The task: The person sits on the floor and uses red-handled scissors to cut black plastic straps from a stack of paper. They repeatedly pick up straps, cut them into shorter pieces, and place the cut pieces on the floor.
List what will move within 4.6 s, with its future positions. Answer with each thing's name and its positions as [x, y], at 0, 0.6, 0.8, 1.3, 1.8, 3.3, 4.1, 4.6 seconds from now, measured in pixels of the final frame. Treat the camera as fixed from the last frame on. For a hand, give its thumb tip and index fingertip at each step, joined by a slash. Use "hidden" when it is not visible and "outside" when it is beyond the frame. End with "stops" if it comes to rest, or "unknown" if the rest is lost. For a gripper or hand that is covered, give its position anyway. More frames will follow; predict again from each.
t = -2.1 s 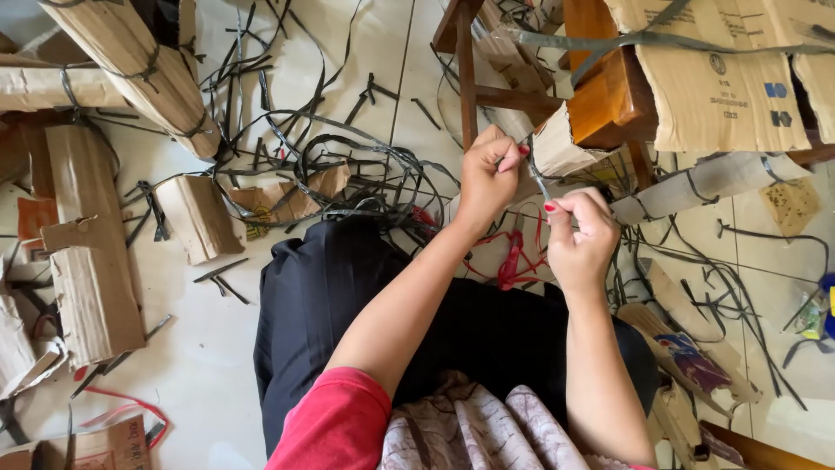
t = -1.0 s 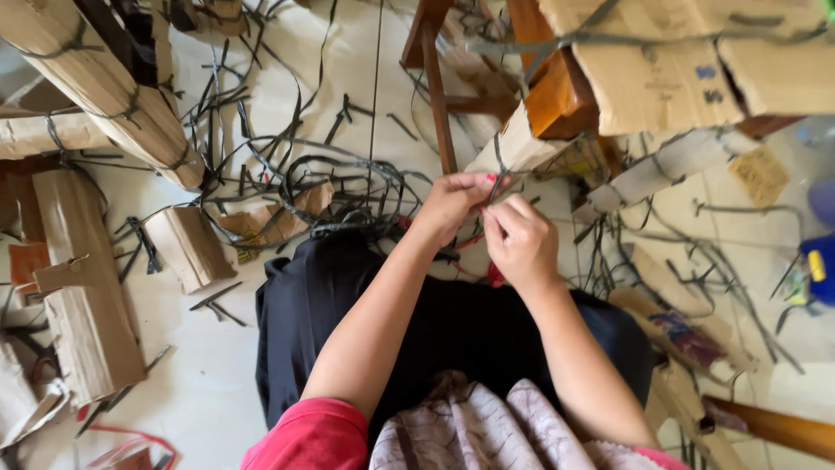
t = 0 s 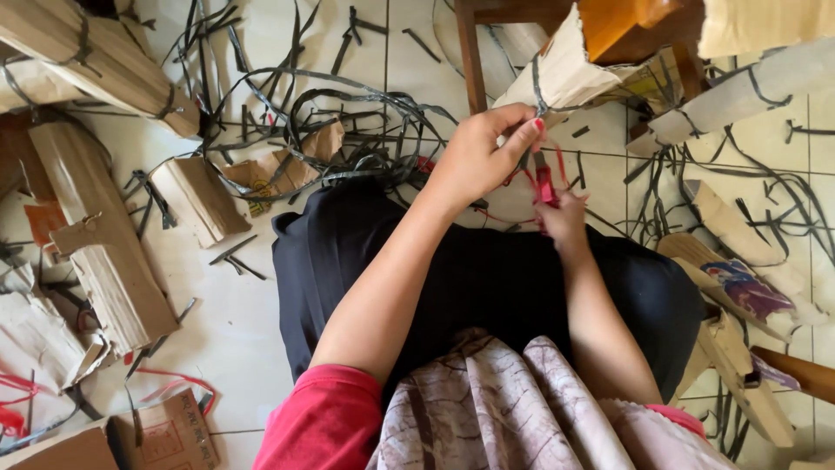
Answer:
red utility knife: [545, 187] [625, 216] [667, 195] [544, 176] [514, 169] [570, 160] [549, 171] [541, 173]
left hand: [536, 124]/[542, 138] [533, 126]/[541, 136] [534, 125]/[542, 139] [523, 128]/[528, 133] [517, 127]/[503, 145] [523, 136]/[518, 123] [508, 132]/[504, 128] [506, 137]/[500, 135]
right hand: [533, 203]/[539, 195] [631, 230]/[631, 234] [662, 212]/[660, 204] [565, 182]/[566, 171] [541, 174]/[540, 162] [566, 184]/[556, 179] [557, 188]/[549, 185] [549, 191]/[545, 184]

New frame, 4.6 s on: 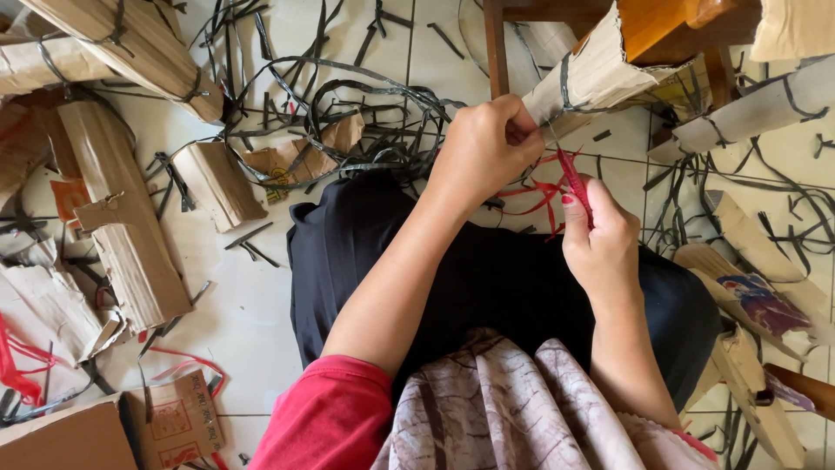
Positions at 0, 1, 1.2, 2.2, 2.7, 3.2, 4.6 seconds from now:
red utility knife: [573, 178] [577, 228] [568, 239] [538, 225] stops
long black plastic strap: hidden [494, 155] [488, 155] [489, 144] [514, 196] [532, 183] [541, 151]
left hand: [535, 139]/[529, 136] [485, 143]/[487, 145] [485, 166]/[479, 170] [478, 148]/[477, 149] [512, 196]/[516, 195] [476, 196]/[473, 186] [511, 136]/[511, 150]
right hand: [575, 196]/[571, 189] [583, 239]/[574, 222] [567, 248]/[568, 236] unknown

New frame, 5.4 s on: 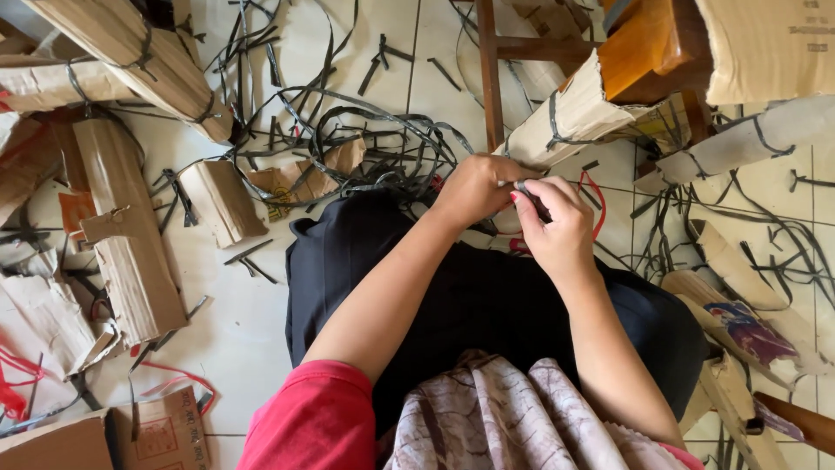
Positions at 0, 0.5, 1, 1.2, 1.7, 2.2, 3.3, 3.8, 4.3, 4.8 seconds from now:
long black plastic strap: [526, 192] [516, 163] [520, 157] [516, 161] [514, 174] [513, 172] [502, 182] [506, 184] [521, 167] [514, 162]
left hand: [527, 188]/[528, 193] [528, 169]/[499, 196] [524, 170]/[515, 153] [508, 183]/[511, 152] [505, 182]/[508, 176] [517, 181]/[501, 158] [493, 138]/[495, 133] [498, 148]/[499, 134] [507, 135]/[510, 127] [534, 112]/[525, 121]
right hand: [512, 194]/[522, 188] [531, 179]/[530, 180] [547, 175]/[533, 180] [526, 176]/[523, 176] [533, 185]/[527, 179] [518, 196]/[519, 190] [512, 192]/[516, 192] [515, 190]/[527, 180] [575, 167]/[571, 161] [584, 116]/[583, 103]

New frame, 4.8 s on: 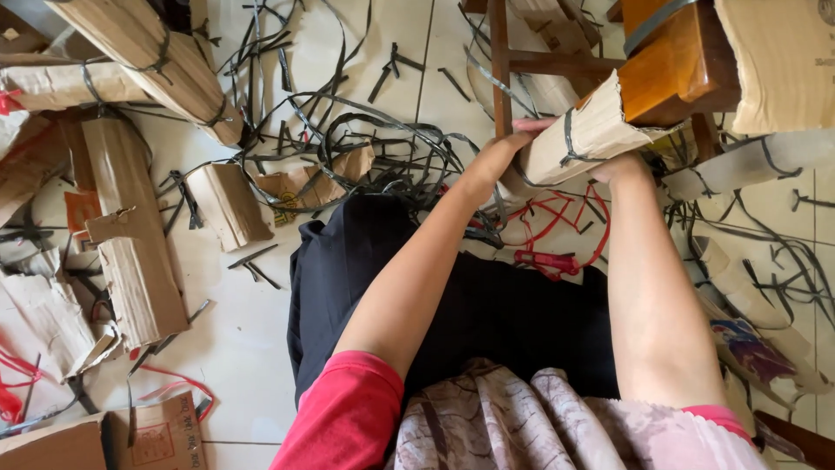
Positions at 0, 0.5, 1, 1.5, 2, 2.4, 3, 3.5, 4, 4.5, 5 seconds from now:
long black plastic strap: [522, 172] [519, 177] [541, 182] [551, 192] [560, 196] [566, 194] [558, 198] [538, 193] [531, 180] [545, 186] [521, 185]
left hand: [545, 124]/[534, 132] [526, 107]/[542, 105] [534, 167]/[539, 158] [553, 212]/[561, 226] [530, 194]/[588, 151] [540, 187]/[572, 148] [543, 193]/[565, 149] [520, 195]/[530, 171] [486, 180]/[494, 175] [530, 157]/[534, 169] [504, 151]/[510, 163]
right hand: [592, 129]/[591, 116] [594, 129]/[600, 107] [558, 191]/[581, 174] [547, 202]/[553, 188] [544, 196]/[555, 203] [565, 186]/[581, 196] [558, 195]/[543, 194] [552, 193]/[550, 191] [580, 194]/[585, 183] [568, 198]/[569, 198] [545, 188]/[544, 190]

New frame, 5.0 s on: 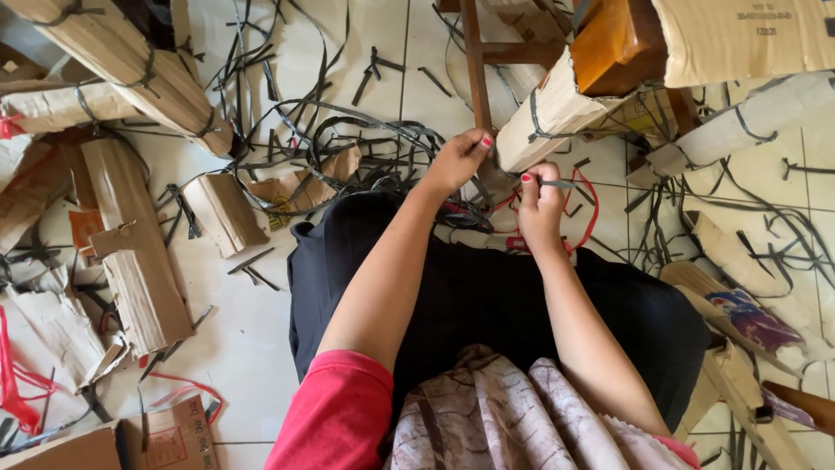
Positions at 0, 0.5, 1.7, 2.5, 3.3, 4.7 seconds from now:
left hand: [487, 140]/[494, 152] [483, 145]/[488, 152] [473, 140]/[484, 148] [512, 182]/[512, 175] [506, 166]/[500, 157] [489, 175]/[491, 175]
right hand: [530, 173]/[529, 175] [538, 177]/[538, 177] [531, 202]/[527, 218] [510, 174]/[524, 180] [500, 178]/[511, 174] [494, 187]/[497, 179]

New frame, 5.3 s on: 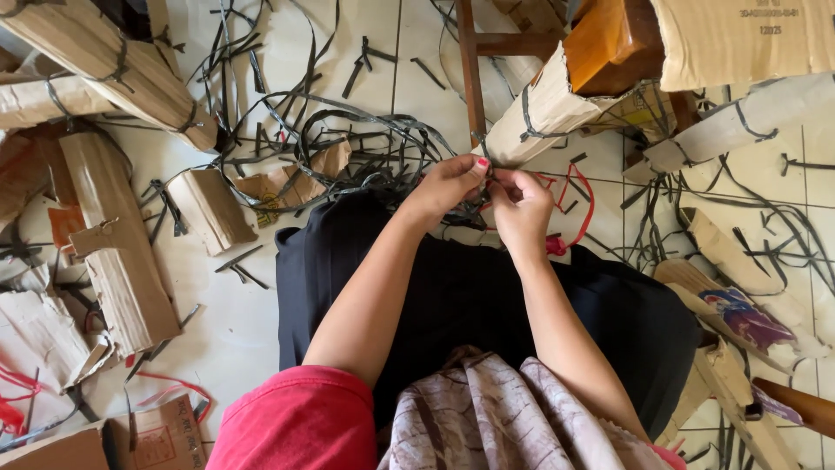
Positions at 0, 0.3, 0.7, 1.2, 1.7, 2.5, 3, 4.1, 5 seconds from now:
red utility knife: [553, 245] [553, 245] [553, 245] [553, 245] [553, 245] [553, 245] [514, 241] [480, 199] [475, 230]
left hand: [487, 164]/[493, 168] [481, 163]/[482, 177] [469, 136]/[477, 159] [468, 112]/[484, 129] [474, 98]/[488, 113] [493, 180]/[486, 192] [480, 187]/[475, 202] [459, 182]/[457, 198] [473, 218]/[477, 224]
right hand: [490, 184]/[491, 172] [491, 182]/[490, 172] [493, 178]/[493, 167] [510, 191]/[507, 187] [521, 197]/[505, 198] [496, 214]/[494, 207] [517, 245]/[516, 236] [479, 205]/[481, 190] [469, 228]/[466, 214]

